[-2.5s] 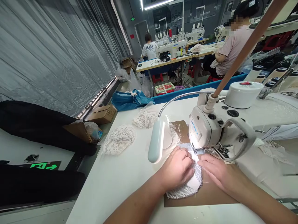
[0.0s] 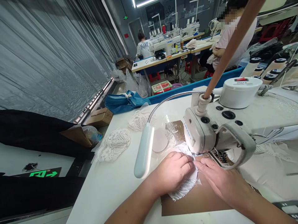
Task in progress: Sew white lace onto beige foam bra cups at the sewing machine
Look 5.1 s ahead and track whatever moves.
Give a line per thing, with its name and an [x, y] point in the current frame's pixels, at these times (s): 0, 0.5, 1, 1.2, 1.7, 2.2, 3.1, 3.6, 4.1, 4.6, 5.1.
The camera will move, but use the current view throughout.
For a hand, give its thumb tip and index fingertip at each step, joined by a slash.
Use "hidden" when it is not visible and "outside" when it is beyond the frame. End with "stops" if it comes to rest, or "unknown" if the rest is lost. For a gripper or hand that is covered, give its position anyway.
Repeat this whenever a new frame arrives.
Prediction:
white lace bra piece with beige foam cups: [184, 171] [184, 169] [180, 162] [181, 159] [179, 155] [178, 155] [178, 156] [177, 154] [177, 154] [177, 152] [174, 148]
left hand: [189, 172]/[193, 167] [188, 170]/[196, 160] [189, 164]/[191, 155] [188, 165]/[191, 156] [186, 168]/[184, 171] [186, 167]/[184, 170] [192, 176]/[195, 161] [187, 173]/[194, 166] [189, 175]/[196, 168] [187, 170]/[195, 159] [185, 165]/[195, 158]

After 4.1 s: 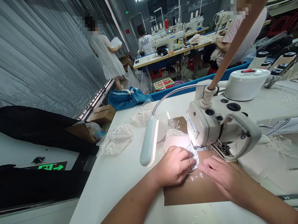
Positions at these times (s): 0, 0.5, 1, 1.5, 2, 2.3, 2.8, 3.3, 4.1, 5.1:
white lace bra piece with beige foam cups: [179, 148] [179, 147] [177, 143] [175, 140] [187, 167] [188, 167] [187, 165] [183, 159] [170, 143] [178, 180]
left hand: [191, 168]/[197, 162] [189, 163]/[196, 153] [187, 159]/[196, 152] [188, 155]/[193, 147] [196, 168]/[195, 158] [202, 174]/[200, 156] [197, 170]/[197, 154] [194, 168]/[199, 158] [189, 154]/[188, 143] [195, 206]/[200, 198]
right hand: [216, 174]/[199, 171] [214, 173]/[200, 172] [215, 160]/[196, 152] [215, 162]/[197, 153] [215, 163]/[201, 160] [213, 172]/[210, 177] [211, 173]/[208, 177] [212, 172]/[204, 173] [203, 166]/[193, 156] unknown

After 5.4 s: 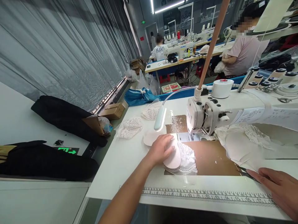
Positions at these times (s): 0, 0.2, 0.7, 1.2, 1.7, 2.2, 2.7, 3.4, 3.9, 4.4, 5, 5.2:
white lace bra piece with beige foam cups: [175, 156] [175, 155] [179, 151] [181, 148] [182, 147] [179, 143] [177, 138] [174, 134] [172, 131] [168, 134] [174, 165] [177, 162]
black thread snips: [244, 174] [235, 171] [212, 163] [198, 153] [198, 152] [198, 154] [199, 157] [199, 156] [200, 156] [201, 152] [204, 153] [204, 157]
left hand: [174, 147]/[175, 138] [178, 151]/[181, 142] [189, 159]/[191, 148] [191, 154]/[193, 143] [191, 151]/[193, 142] [187, 149]/[193, 143] [185, 147]/[192, 145] [182, 144]/[189, 139] [180, 140]/[188, 136] [183, 144]/[181, 135] [182, 150]/[182, 151] [186, 144]/[182, 149]

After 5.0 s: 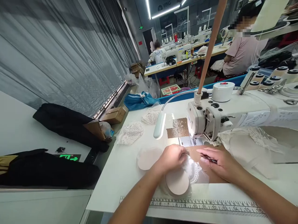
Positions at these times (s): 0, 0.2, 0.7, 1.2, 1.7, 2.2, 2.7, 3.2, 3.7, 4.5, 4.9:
white lace bra piece with beige foam cups: [177, 173] [180, 169] [187, 169] [184, 168] [186, 170] [187, 169] [187, 170] [186, 172] [184, 170] stops
black thread snips: [209, 159] [208, 164] [210, 157] [201, 155] [194, 154] [195, 154] [196, 154] [206, 158] [207, 157] [198, 156] [208, 163]
left hand: [185, 156]/[185, 157] [188, 150]/[185, 155] [190, 153]/[188, 157] [189, 152]/[190, 156] [189, 153]/[193, 160] [189, 153]/[192, 160] [189, 153]/[187, 161] [191, 162]/[191, 156] [192, 154]/[191, 159] stops
right hand: [203, 159]/[195, 152] [201, 165]/[193, 158] [201, 154]/[204, 163] [205, 160]/[197, 148] [200, 159]/[194, 148] [199, 159]/[195, 148] [201, 159]/[193, 149] [198, 157]/[192, 150] [204, 160]/[199, 146] [201, 159]/[195, 149] [203, 165]/[198, 153]

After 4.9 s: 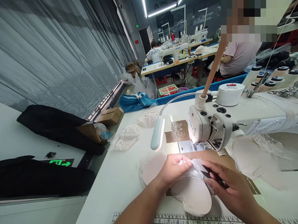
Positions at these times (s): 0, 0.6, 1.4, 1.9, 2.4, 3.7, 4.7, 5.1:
white lace bra piece with beige foam cups: [186, 182] [186, 185] [184, 187] [184, 187] [184, 185] [183, 186] [189, 192] [188, 189]
black thread snips: [213, 175] [212, 172] [209, 172] [208, 173] [206, 171] [210, 167] [208, 167] [214, 166]
left hand: [195, 163]/[191, 168] [195, 172]/[194, 167] [189, 163]/[180, 161] [196, 168]/[193, 172] [187, 158]/[185, 163] [182, 163]/[182, 152] [198, 177]/[197, 174] [198, 173]/[196, 175]
right hand: [208, 178]/[201, 163] [204, 170]/[207, 176] [201, 171]/[205, 178] [200, 172]/[206, 181] [200, 172]/[202, 178] [200, 170]/[204, 169] [199, 169]/[202, 176] [204, 168]/[203, 168]

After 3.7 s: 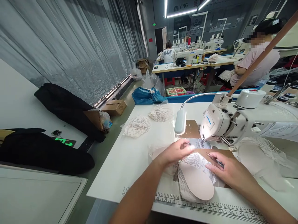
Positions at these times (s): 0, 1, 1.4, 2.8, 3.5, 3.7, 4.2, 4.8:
white lace bra piece with beige foam cups: [190, 173] [196, 178] [196, 174] [197, 172] [200, 174] [201, 173] [201, 173] [197, 175]
black thread snips: [217, 161] [216, 160] [222, 159] [213, 161] [207, 160] [207, 159] [207, 158] [215, 164]
left hand: [194, 152]/[192, 145] [206, 166]/[205, 165] [208, 162]/[204, 165] [204, 158]/[201, 161] [204, 158]/[207, 161] [205, 158]/[208, 160] [206, 158]/[206, 166] [196, 161]/[203, 164]
right hand: [207, 162]/[210, 163] [207, 160]/[209, 168] [214, 159]/[210, 161] [215, 163]/[207, 151] [213, 165]/[206, 153] [213, 165]/[207, 153] [213, 163]/[208, 150] [209, 162]/[203, 150]

